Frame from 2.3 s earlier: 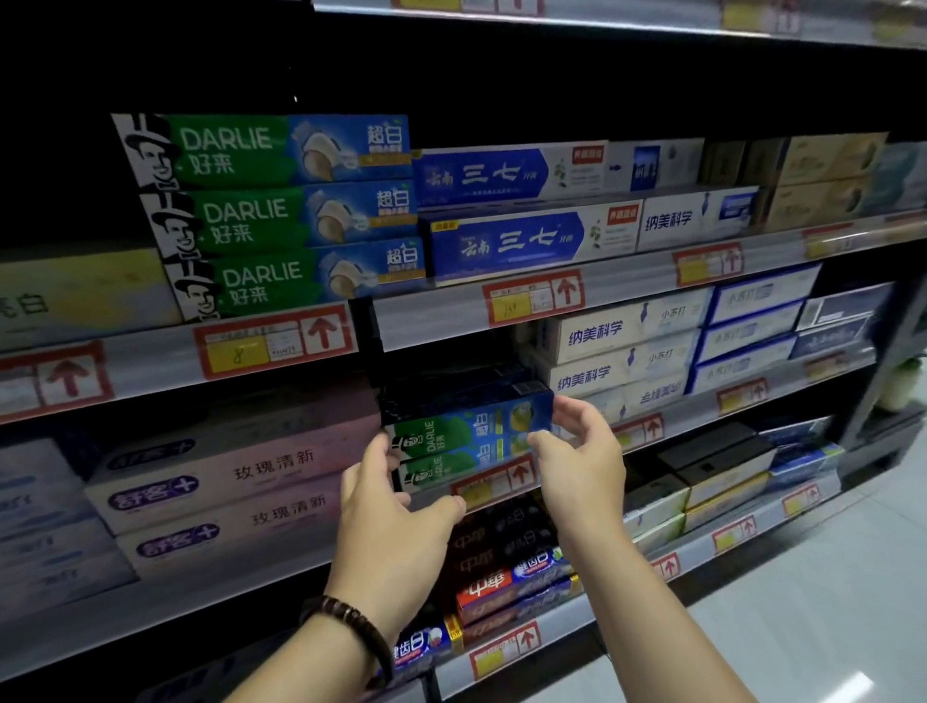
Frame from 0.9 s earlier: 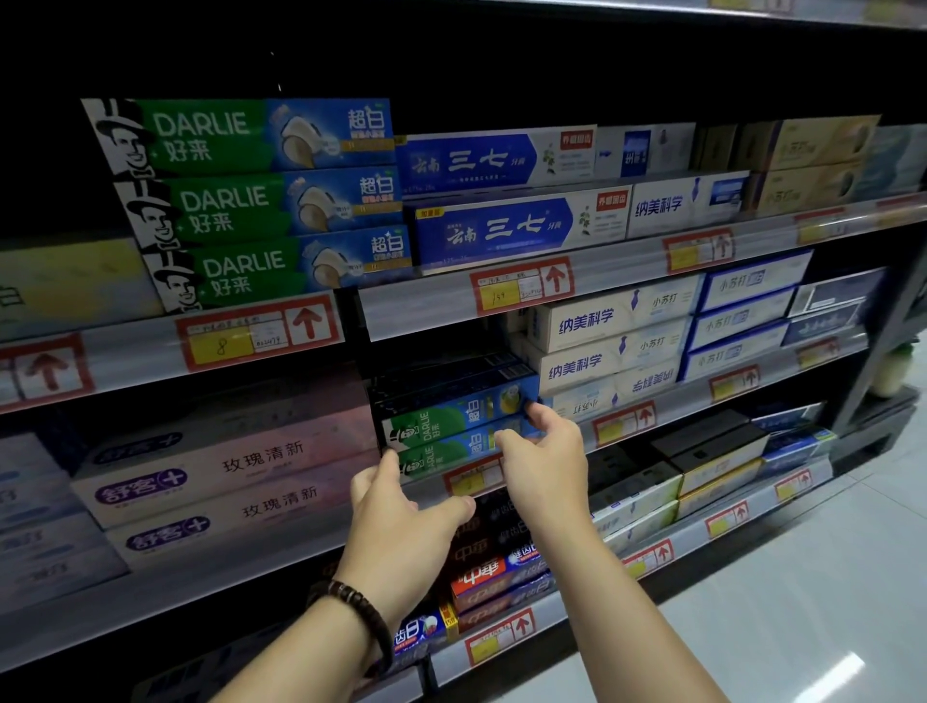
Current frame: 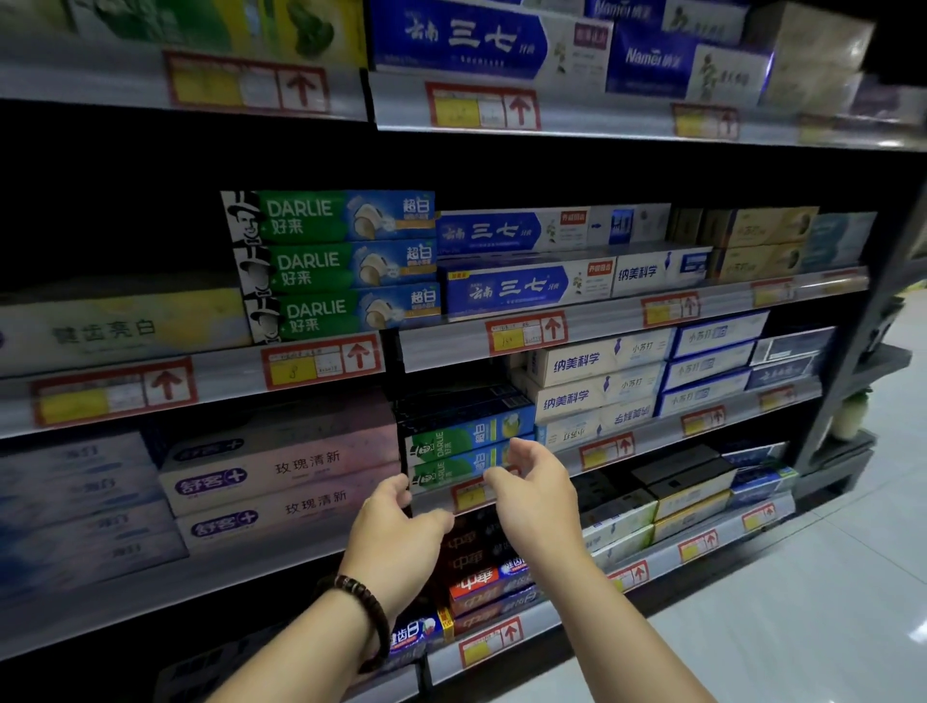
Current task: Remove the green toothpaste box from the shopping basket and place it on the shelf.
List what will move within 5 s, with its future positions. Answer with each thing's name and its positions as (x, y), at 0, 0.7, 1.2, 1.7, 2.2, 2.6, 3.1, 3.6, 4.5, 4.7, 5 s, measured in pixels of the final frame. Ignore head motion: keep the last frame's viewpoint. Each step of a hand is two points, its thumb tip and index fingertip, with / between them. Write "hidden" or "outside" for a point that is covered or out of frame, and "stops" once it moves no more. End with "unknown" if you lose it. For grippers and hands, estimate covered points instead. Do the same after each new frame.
left hand: (444, 506)/(398, 465) (373, 554)/(344, 504) (213, 696)/(209, 609) outside outside outside outside outside outside outside outside
right hand: (491, 467)/(511, 434) (449, 534)/(465, 490) outside/(363, 622) outside outside outside outside outside outside outside outside

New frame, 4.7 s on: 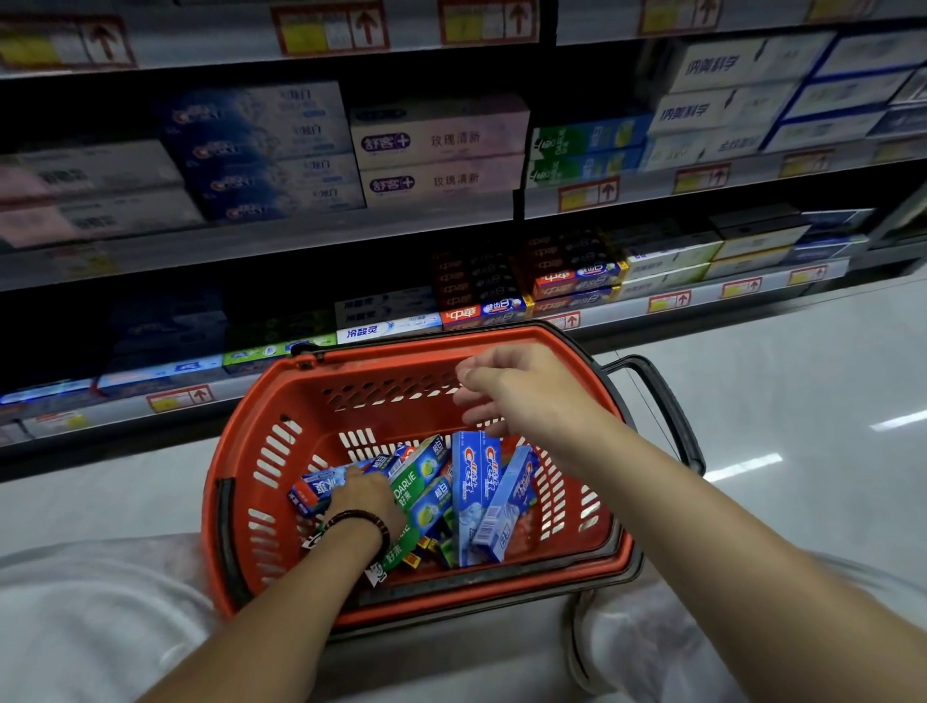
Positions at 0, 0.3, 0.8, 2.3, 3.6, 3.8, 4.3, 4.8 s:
green and blue Darlie toothpaste box: (410, 477) (412, 479) (402, 478) (427, 380) (448, 306) (449, 301) (455, 295) (475, 284)
left hand: (392, 508)/(380, 495) (398, 507)/(394, 490) (378, 487)/(384, 475) (346, 378)/(367, 366) (358, 290)/(335, 286) (354, 287)/(345, 288) (361, 284)/(359, 289) (373, 264)/(378, 278)
right hand: (462, 368)/(456, 374) (462, 368)/(456, 374) (466, 366)/(458, 370) (516, 363)/(521, 348) (540, 306)/(546, 311) (542, 296)/(550, 304) (556, 285)/(558, 297) (577, 276)/(578, 288)

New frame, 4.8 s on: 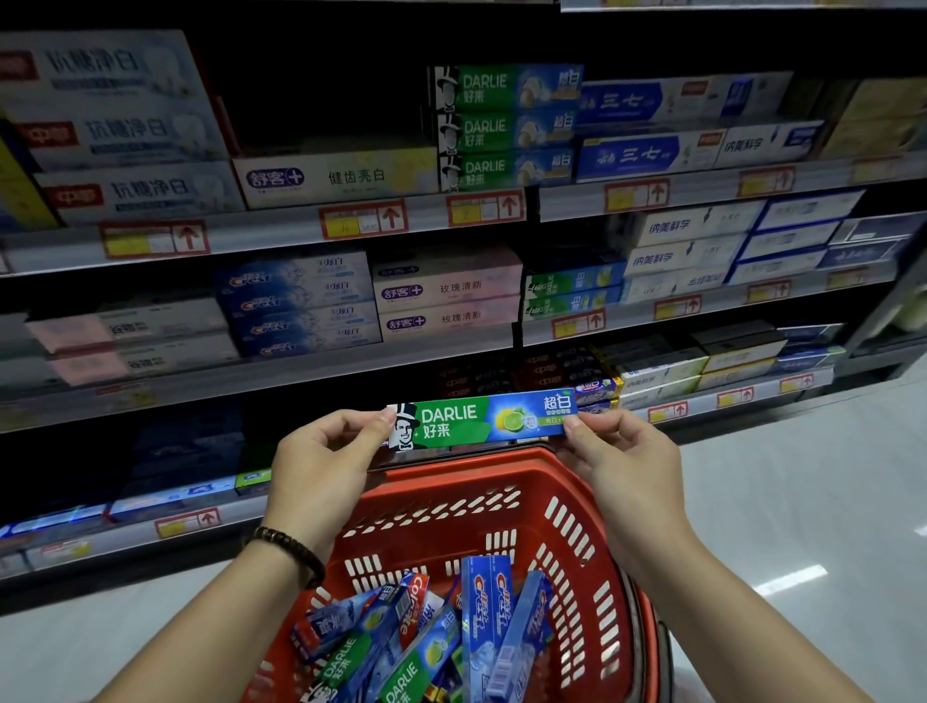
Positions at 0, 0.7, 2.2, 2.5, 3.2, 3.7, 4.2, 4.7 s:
green and blue Darlie toothpaste box: (481, 419) (488, 417) (488, 408) (488, 411) (526, 404) (578, 344) (595, 284) (594, 249)
left hand: (392, 410)/(395, 422) (403, 435)/(394, 407) (394, 418)/(395, 411) (396, 421)/(396, 410) (435, 425)/(425, 394) (495, 400)/(487, 339) (539, 346)/(524, 284) (563, 304)/(541, 250)
right hand: (571, 416)/(573, 425) (581, 412)/(586, 392) (571, 413)/(576, 410) (568, 421)/(580, 419) (604, 423)/(620, 401) (649, 371)/(664, 339) (658, 303)/(670, 280) (644, 264)/(653, 244)

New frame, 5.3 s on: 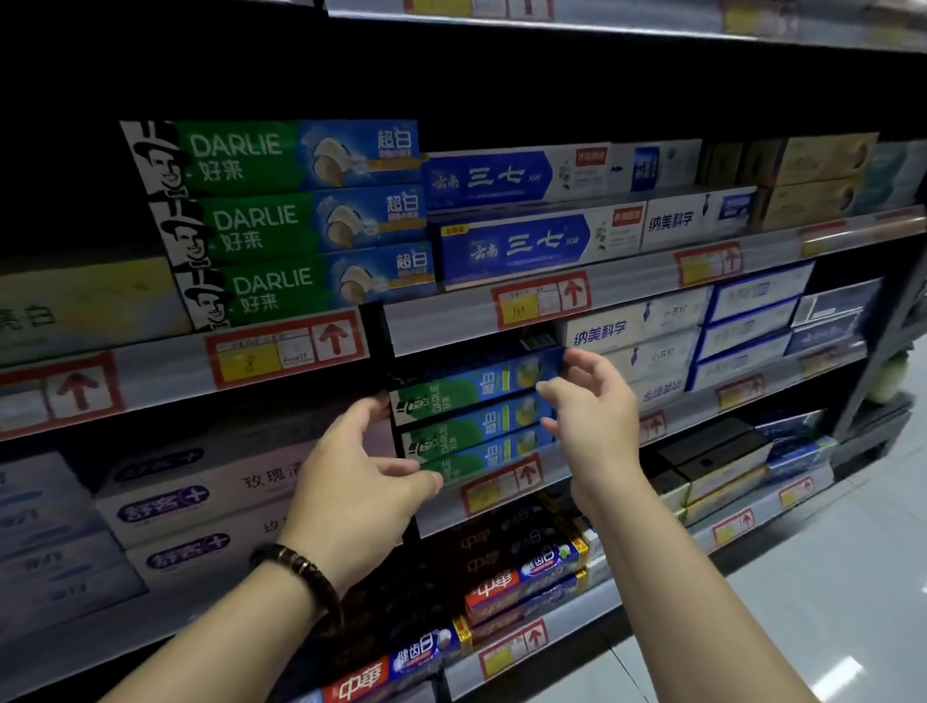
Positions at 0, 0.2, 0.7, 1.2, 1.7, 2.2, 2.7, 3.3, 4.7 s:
left hand: (441, 465)/(374, 382) (439, 467)/(376, 387) (444, 461)/(397, 380) (471, 461)/(424, 390) (475, 459)/(427, 391) (475, 466)/(443, 391) (460, 475)/(434, 399) (433, 520)/(405, 462) outside
right hand: (543, 380)/(562, 346) (542, 381)/(560, 350) (522, 410)/(537, 373) (493, 429)/(512, 386) (480, 436)/(500, 410) (484, 434)/(504, 393) (501, 434)/(526, 383) (497, 471)/(524, 422) outside

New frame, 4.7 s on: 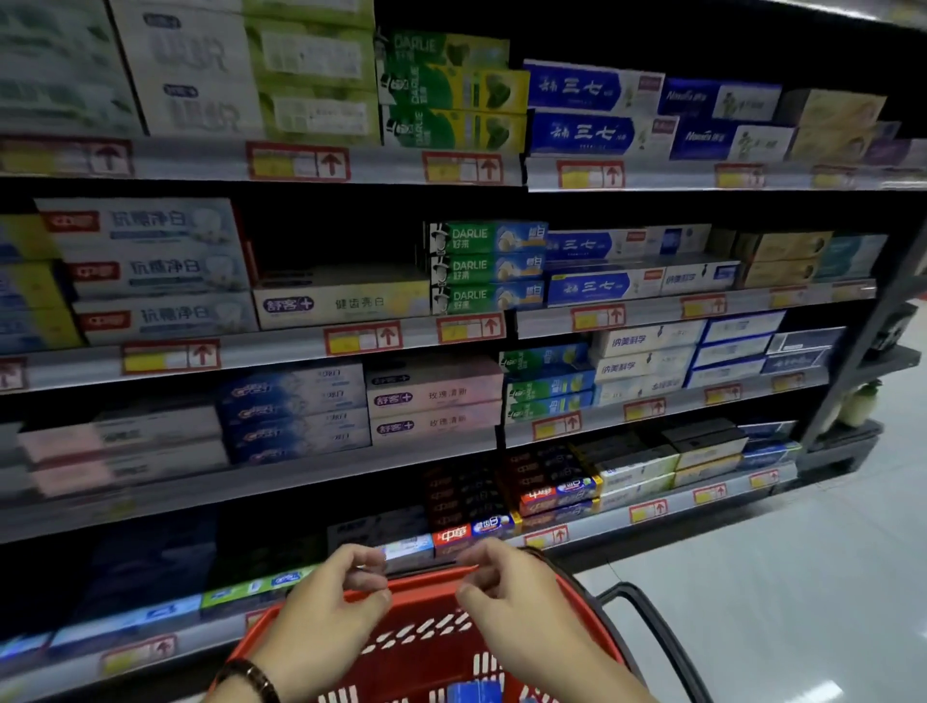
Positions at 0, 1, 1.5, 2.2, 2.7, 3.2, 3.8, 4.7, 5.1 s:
green and blue Darlie toothpaste box: hidden outside outside outside outside outside outside (448, 606) (437, 574)
left hand: (386, 598)/(386, 570) (357, 681)/(357, 674) outside outside outside outside outside (390, 642)/(407, 578) (374, 610)/(393, 548)
right hand: (466, 586)/(458, 567) (409, 672)/(407, 661) (420, 686)/(422, 682) (457, 685)/(454, 679) (452, 699)/(452, 694) outside/(448, 701) (485, 631)/(491, 635) (509, 639)/(513, 564) (507, 590)/(510, 532)

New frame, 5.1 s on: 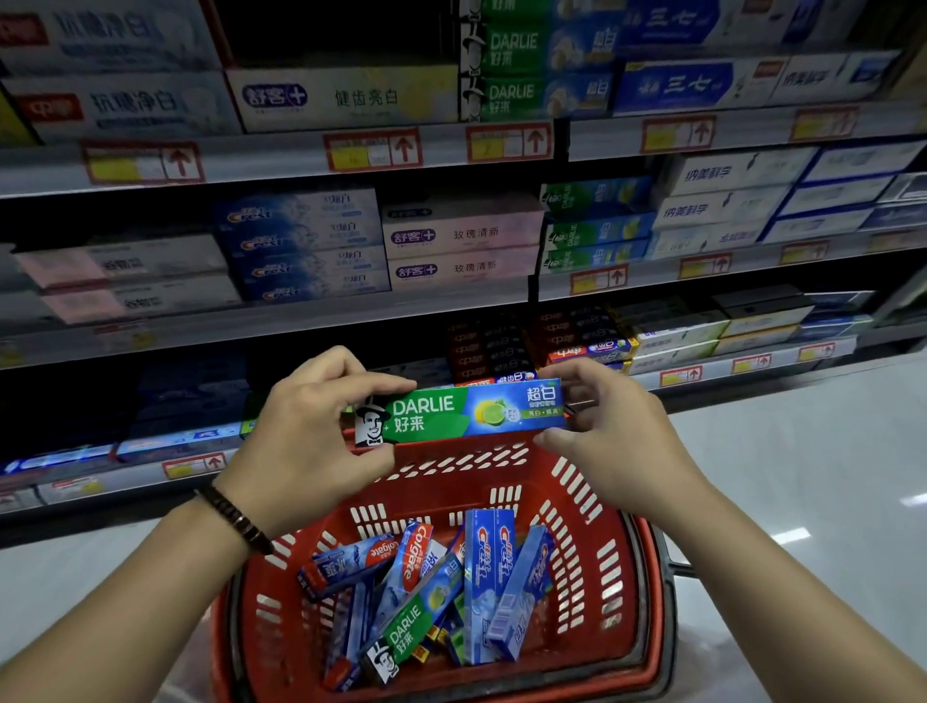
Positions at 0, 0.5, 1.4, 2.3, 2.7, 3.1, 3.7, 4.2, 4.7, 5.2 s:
green and blue Darlie toothpaste box: (459, 412) (465, 389) (479, 374) (485, 366) (498, 358) (540, 350) (622, 296) (640, 228) (634, 206) (627, 188)
left hand: (392, 441)/(412, 383) (377, 420)/(401, 364) (389, 380)/(377, 338) (397, 386)/(380, 356) (397, 371)/(395, 353) (432, 368)/(434, 352) (512, 307)/(514, 296) (552, 259)/(551, 220) (569, 240)/(569, 203) (583, 219)/(554, 179)
right hand: (535, 433)/(543, 377) (545, 415)/(554, 358) (562, 379)/(573, 351) (591, 366)/(589, 344) (600, 359)/(596, 349) (641, 351)/(639, 341) (714, 300)/(725, 287) (711, 238)/(721, 227) (690, 218)/(702, 203) (664, 214)/(677, 182)

